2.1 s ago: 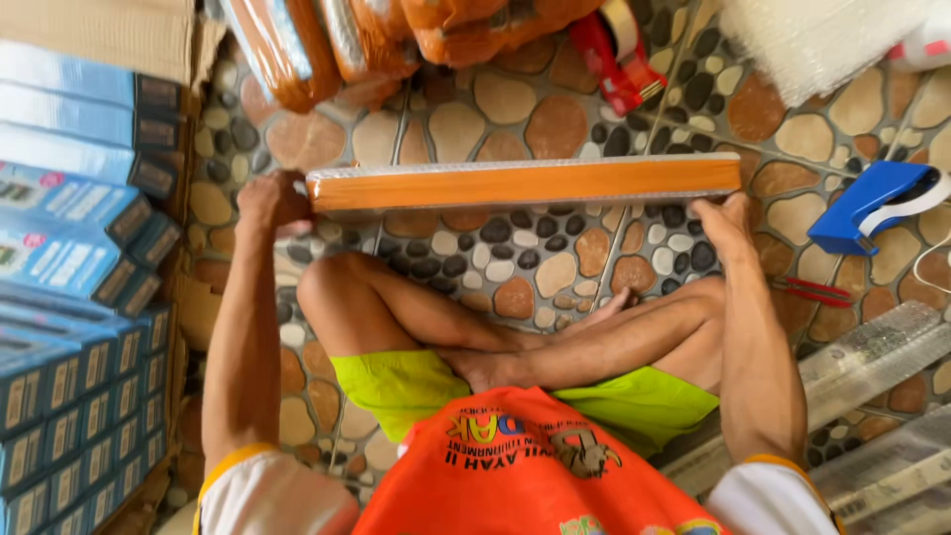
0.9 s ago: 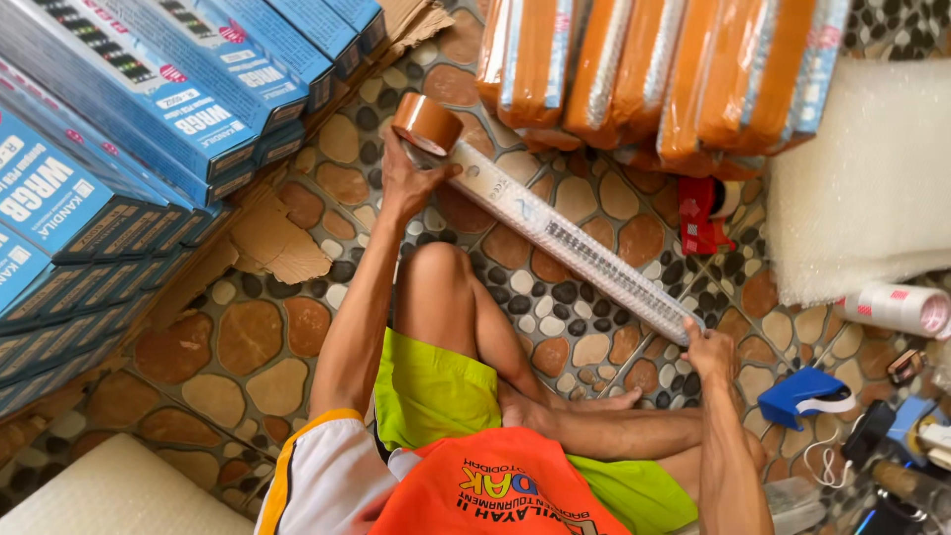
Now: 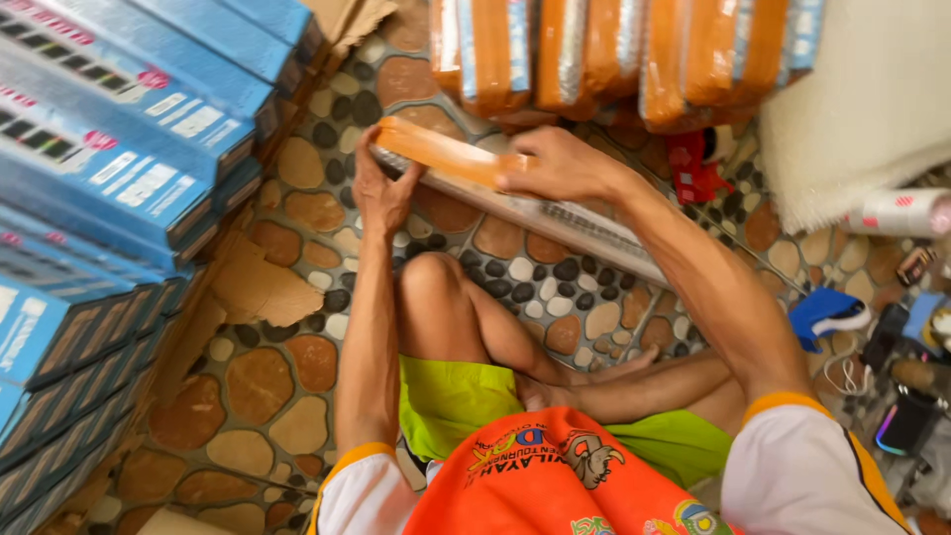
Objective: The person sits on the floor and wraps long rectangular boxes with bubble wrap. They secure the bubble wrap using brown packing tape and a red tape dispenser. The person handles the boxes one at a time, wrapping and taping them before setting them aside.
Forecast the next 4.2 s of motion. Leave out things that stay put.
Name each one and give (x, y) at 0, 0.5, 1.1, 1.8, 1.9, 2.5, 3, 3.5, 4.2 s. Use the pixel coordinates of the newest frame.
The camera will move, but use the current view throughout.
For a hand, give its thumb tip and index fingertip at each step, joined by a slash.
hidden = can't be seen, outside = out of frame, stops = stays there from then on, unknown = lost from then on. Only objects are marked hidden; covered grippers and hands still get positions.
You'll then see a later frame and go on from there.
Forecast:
long bubble-wrapped box: (532, 211) (570, 233) (551, 233) (690, 258) (715, 266) (662, 255) (610, 242) stops
brown packing tape roll: (516, 168) (590, 215) (725, 304) (718, 337) (731, 344) (719, 292) (724, 292) (719, 275) (422, 170)
left hand: (425, 160)/(376, 127) (433, 215)/(428, 127) (432, 206)/(434, 121) (730, 319)/(747, 290) (751, 326)/(756, 304) (768, 258)/(732, 247) (733, 299)/(717, 282) (747, 299)/(721, 280) (452, 182)/(411, 172)
right hand: (495, 187)/(519, 174) (561, 218)/(580, 216) (708, 298)/(725, 310) (725, 300)/(711, 314) (737, 306)/(721, 323) (732, 305)/(698, 300) (685, 320)/(720, 262) (720, 317)/(742, 265) (724, 319)/(752, 265)

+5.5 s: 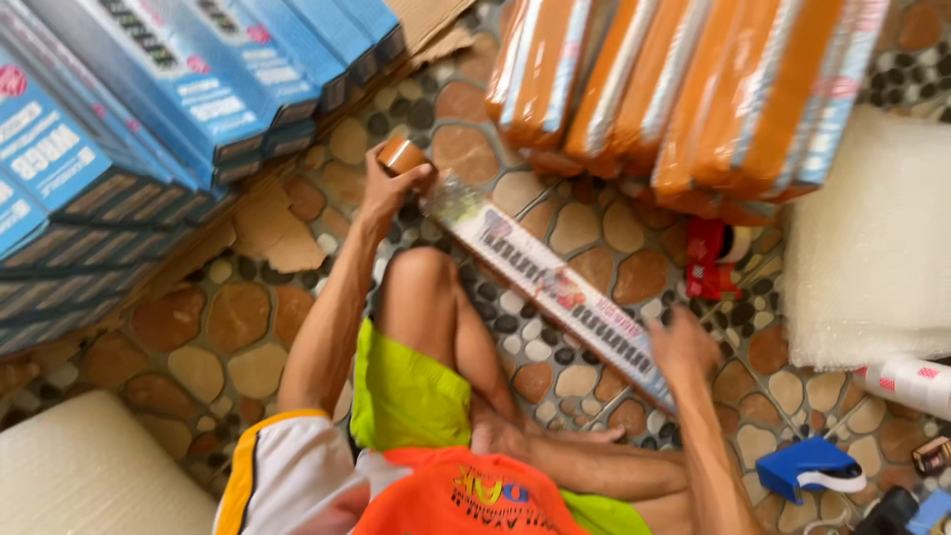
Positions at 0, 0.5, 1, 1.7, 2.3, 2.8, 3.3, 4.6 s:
long bubble-wrapped box: (550, 288) (565, 278) (574, 293) (555, 300) (545, 286) (533, 274) (519, 259) (477, 228)
brown packing tape roll: (401, 156) (402, 148) (512, 224) (528, 264) (697, 402) (660, 398) (649, 427) (661, 441)
red utility knife: (750, 506) (750, 506) (750, 506) (750, 506) (750, 506) (750, 506) (750, 506) (626, 479)
left hand: (434, 168)/(387, 141) (444, 196)/(376, 145) (437, 206)/(429, 175) (426, 224)/(460, 169) (430, 217)/(464, 159) (597, 390)/(650, 361) (574, 402)/(629, 375) (555, 388)/(591, 371)
right hand: (648, 323)/(667, 318) (381, 163)/(407, 146) (486, 237)/(505, 229) (506, 263)/(515, 254) (680, 395)/(697, 402) (629, 388)/(632, 385) (622, 410)/(629, 392) (636, 456)/(626, 439)

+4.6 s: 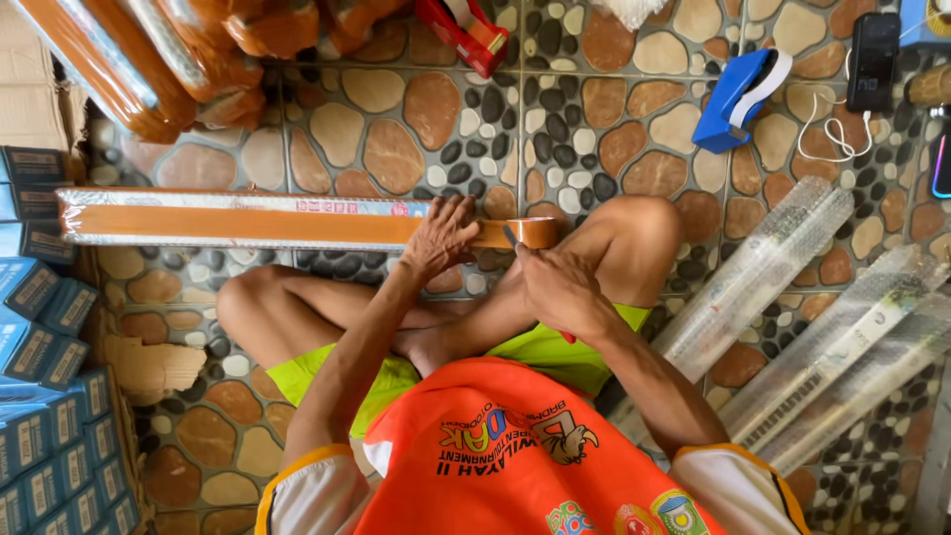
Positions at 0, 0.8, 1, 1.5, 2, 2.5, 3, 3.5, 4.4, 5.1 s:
long bubble-wrapped box: (264, 220) (251, 203) (267, 206) (275, 208) (148, 128) outside (128, 41) stops
long bubble-wrapped box: (728, 297) (728, 297) (728, 297) (728, 297) (728, 297) (728, 297) (728, 297) (716, 319) (284, 212) (193, 257)
brown packing tape roll: (536, 232) (525, 228) (545, 179) (606, 132) stops
red utility knife: (541, 285) (630, 142) (630, 142) (630, 142) (630, 142) (630, 142) (630, 142) (630, 142) (630, 142) hidden
left hand: (472, 262)/(479, 223) (466, 223)/(469, 208) (470, 229)/(473, 218) (389, 237)/(342, 246) (297, 245)/(219, 247) (163, 59)/outside (232, 114)/(155, 112) (359, 233)/(347, 215) (178, 184)/(169, 219) (155, 215)/(165, 211)
right hand: (520, 265)/(515, 256) (525, 232)/(530, 213) (534, 192)/(547, 186) (432, 263)/(416, 190) (362, 320)/(374, 238) (183, 204)/(174, 173) (657, 261)/(660, 252) (694, 299)/(758, 298) (363, 239)/(308, 196) (107, 213)/(122, 198)

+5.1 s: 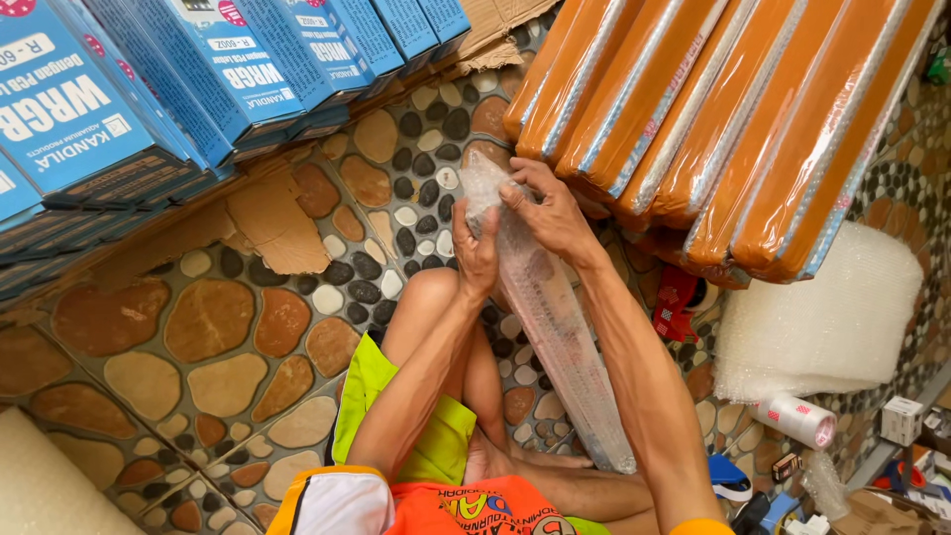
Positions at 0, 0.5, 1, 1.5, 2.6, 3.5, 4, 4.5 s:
long bubble-wrapped box: (547, 312) (555, 335) (608, 330) (704, 330) (668, 345) (665, 348) (632, 348) (656, 356)
left hand: (493, 209)/(480, 201) (489, 221)/(473, 194) (521, 233)/(516, 205) (542, 247)/(534, 222) (529, 245)/(528, 227) (506, 236)/(495, 215) (477, 226)/(478, 221) (487, 231)/(480, 234)
right hand: (498, 189)/(504, 186) (493, 213)/(488, 201) (520, 235)/(523, 211) (690, 307)/(687, 308) (595, 267)/(597, 262) (699, 344)/(709, 341) (675, 328)/(670, 330) (638, 336)/(643, 341)

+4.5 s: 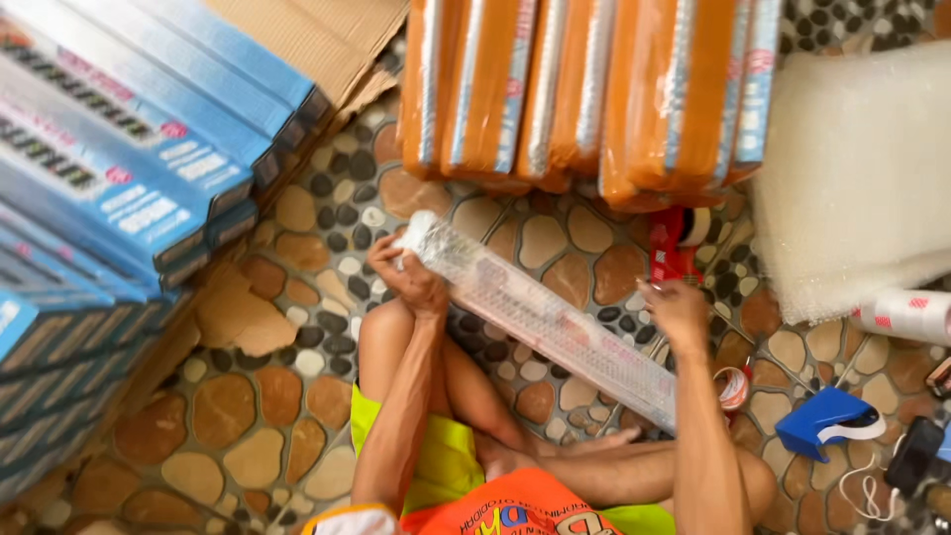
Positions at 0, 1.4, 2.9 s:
long bubble-wrapped box: (547, 324) (531, 304) (575, 334)
left hand: (408, 249)/(401, 255) (365, 218)/(358, 211) (676, 364)/(671, 346)
right hand: (641, 289)/(653, 292) (648, 388)/(632, 390) (656, 367)/(659, 361)

